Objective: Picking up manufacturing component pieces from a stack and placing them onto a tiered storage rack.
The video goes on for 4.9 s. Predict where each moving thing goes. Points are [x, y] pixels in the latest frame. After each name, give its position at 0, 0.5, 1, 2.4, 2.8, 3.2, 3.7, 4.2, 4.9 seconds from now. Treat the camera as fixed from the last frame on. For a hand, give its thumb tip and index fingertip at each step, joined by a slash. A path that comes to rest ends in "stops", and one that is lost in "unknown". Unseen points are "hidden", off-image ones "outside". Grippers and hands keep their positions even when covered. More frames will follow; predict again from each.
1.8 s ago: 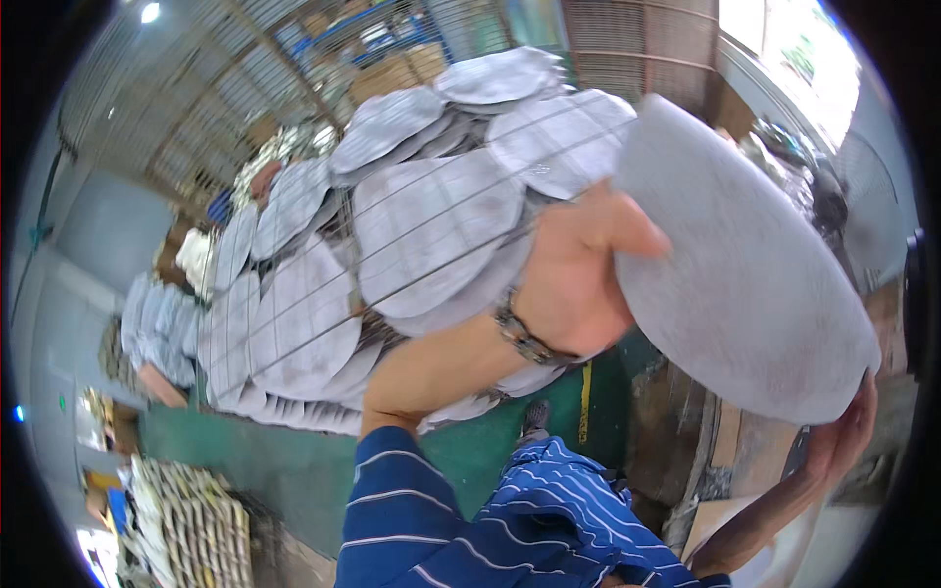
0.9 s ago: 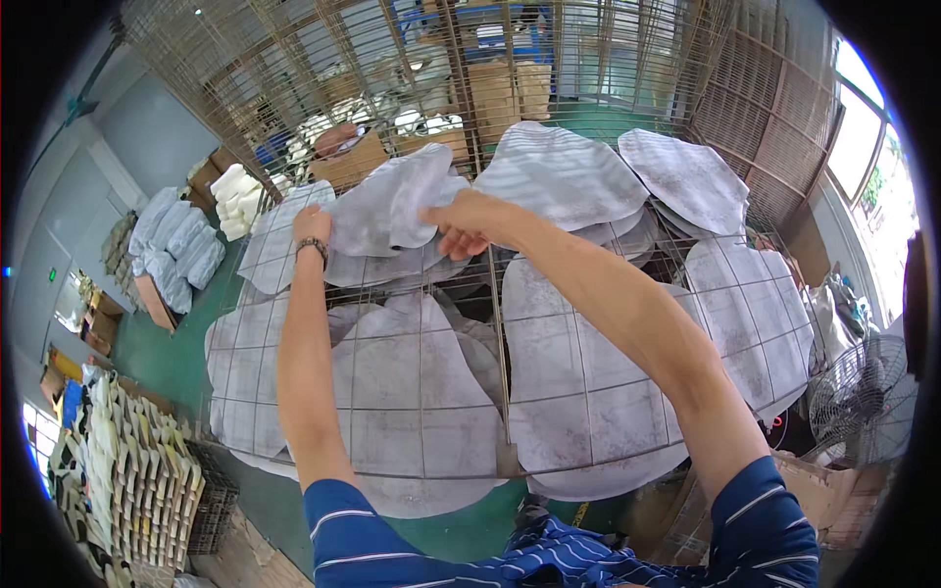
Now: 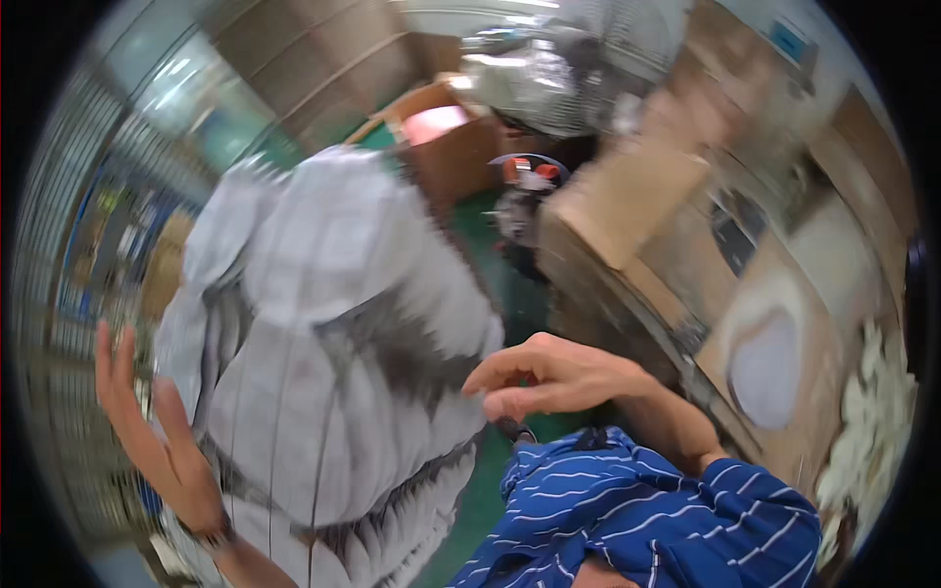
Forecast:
grey fabric seat piece with brown underside: [765, 370] [765, 370] [765, 370] [768, 325] [634, 305] [134, 521] [178, 552] [185, 560] [185, 560]
left hand: [158, 379]/[125, 332] [642, 377]/[649, 360] [707, 374]/[710, 366] [786, 297]/[788, 275] [577, 509]/[593, 366] outside/[124, 571] [196, 587]/outside [220, 580]/[209, 579] [186, 558]/[174, 561]
right hand: [493, 407]/[481, 394] [674, 399]/[669, 401] [678, 431]/[677, 432] [809, 374]/[802, 352] [800, 258]/[778, 239] [83, 352]/[87, 365] [122, 500]/[139, 499] [162, 514]/[147, 494] [239, 498]/[198, 466]

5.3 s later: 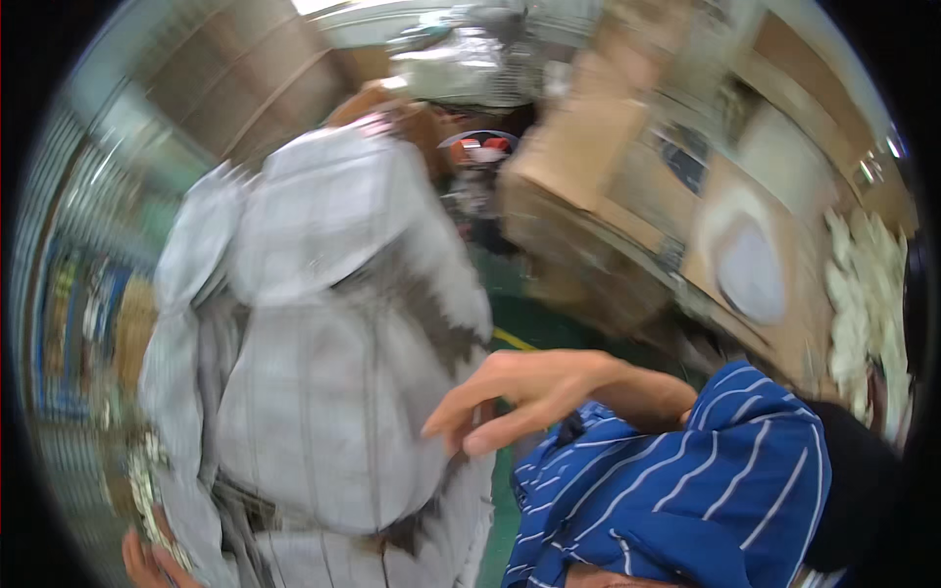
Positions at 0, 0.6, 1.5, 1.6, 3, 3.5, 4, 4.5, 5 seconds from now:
grey fabric seat piece with brown underside: [750, 270] [750, 270] [750, 270] [752, 291] outside outside outside stops
left hand: [148, 539]/[125, 525] [607, 344]/[608, 322] [727, 288]/[732, 278] [727, 289]/[734, 279] unknown
right hand: [475, 448]/[434, 429] [639, 327]/[633, 326] [719, 338]/[715, 340] [718, 334]/[714, 336] [116, 322]/[118, 335] outside outside [386, 531]/[353, 517] [666, 310]/[655, 311]

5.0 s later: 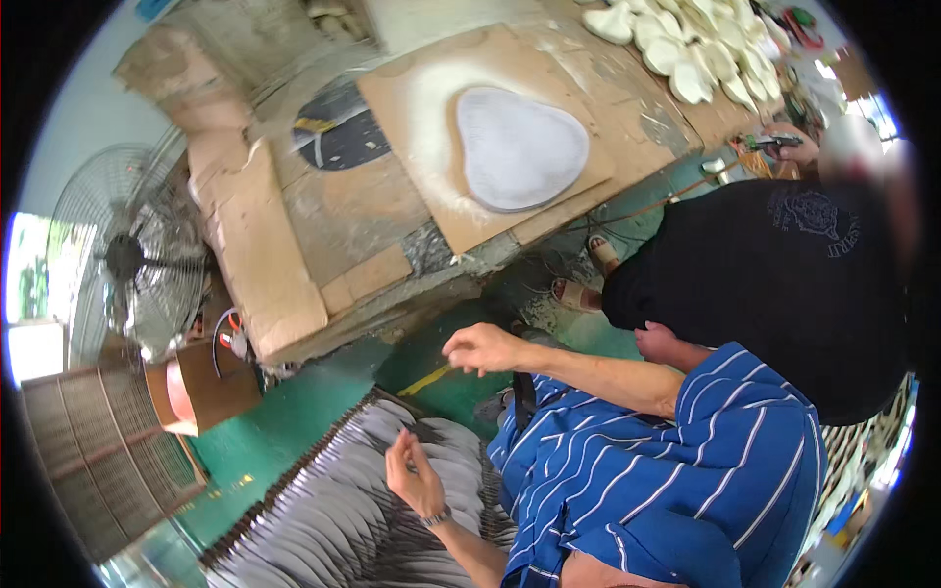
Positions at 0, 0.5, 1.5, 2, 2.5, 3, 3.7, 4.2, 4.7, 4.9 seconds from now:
grey fabric seat piece with brown underside: [518, 147] [518, 147] [502, 107] [287, 377] outside outside outside stops
left hand: [412, 451]/[403, 441] [454, 257]/[450, 248] [454, 123]/[451, 112] [239, 495]/[199, 436] unknown
right hand: [446, 369]/[441, 365] [501, 307]/[497, 309] [501, 207]/[500, 203] [403, 242]/[382, 264] [200, 569]/[194, 560] outside outside [410, 498]/[402, 492] [483, 364]/[481, 355] [496, 336]/[494, 328]

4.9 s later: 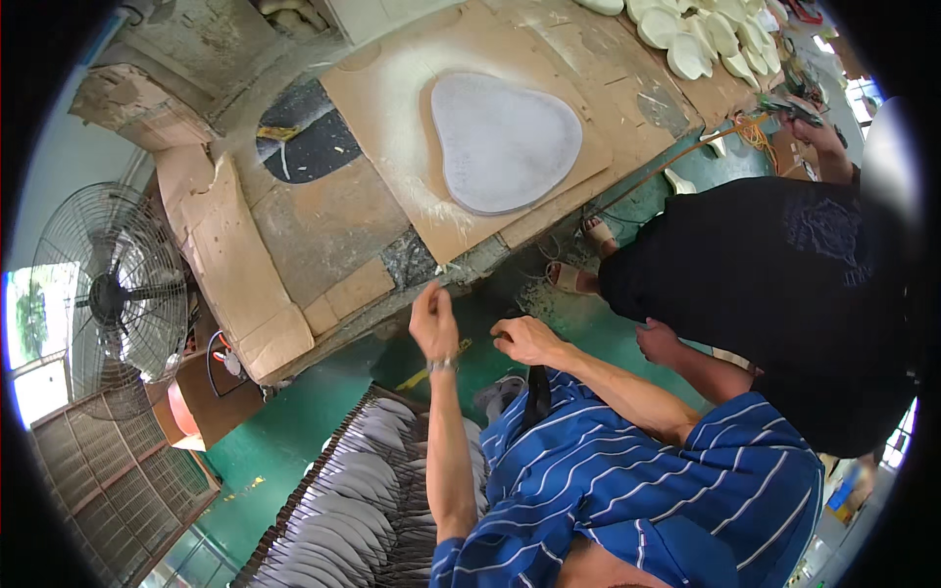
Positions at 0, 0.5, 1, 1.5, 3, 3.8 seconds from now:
grey fabric seat piece with brown underside: [501, 143] [501, 143] [512, 98] [172, 279] outside outside
left hand: [445, 292]/[436, 282] [475, 205]/[466, 190] [470, 111]/[464, 107] [176, 345]/[138, 299] outside outside
right hand: [499, 342]/[498, 332] [520, 293]/[520, 287] [501, 171]/[504, 151] [461, 180]/[455, 171] outside outside

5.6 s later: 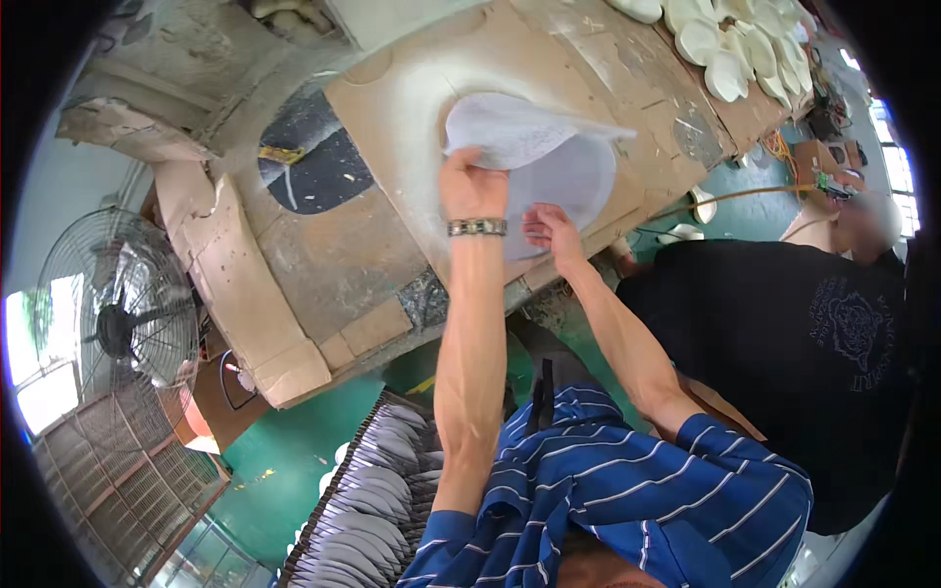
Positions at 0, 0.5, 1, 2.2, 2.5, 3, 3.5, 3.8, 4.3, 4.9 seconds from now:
grey fabric seat piece with brown underside: [518, 129] [202, 524] [203, 571] outside stops
grey fabric seat piece with brown underside: [566, 188] [566, 188] [566, 188] [566, 188] [566, 188] [566, 188] [566, 188] [566, 188] [566, 188] [540, 160]
left hand: [475, 146]/[471, 125] [210, 499]/[174, 475] outside outside outside outside outside outside [452, 304]/[439, 288] [509, 204]/[487, 185]
right hand: [540, 209]/[533, 206] [309, 264]/[286, 307] [193, 476]/[187, 474] outside outside/[305, 586] [316, 508]/[312, 491] [348, 522]/[344, 514] [367, 510]/[369, 501] [498, 347]/[493, 342] [527, 274]/[529, 257]

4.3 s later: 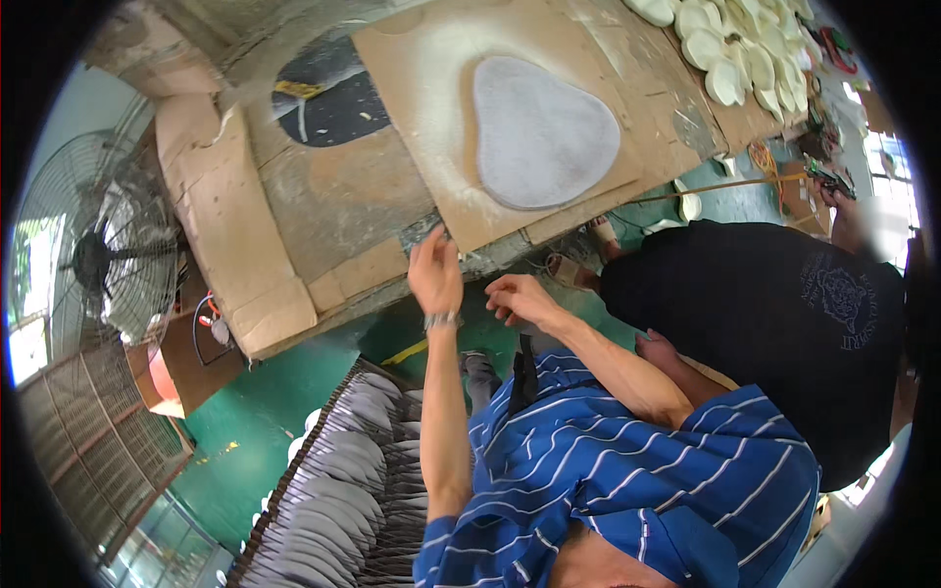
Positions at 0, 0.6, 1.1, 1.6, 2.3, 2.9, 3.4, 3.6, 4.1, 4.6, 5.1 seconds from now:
grey fabric seat piece with brown underside: [541, 132] [549, 118] [506, 42] [151, 328] outside outside outside outside hidden hidden hidden
left hand: [452, 247]/[440, 231] [515, 157]/[494, 138] [412, 61]/[414, 25] [115, 477]/[99, 458] unknown
right hand: [494, 297]/[488, 294] [526, 229]/[528, 213] [562, 152]/[549, 155] [281, 164]/[262, 179] outside/[155, 587] outside outside [236, 553]/[221, 542] [326, 463]/[318, 452] [486, 323]/[475, 314] [541, 283]/[532, 279]

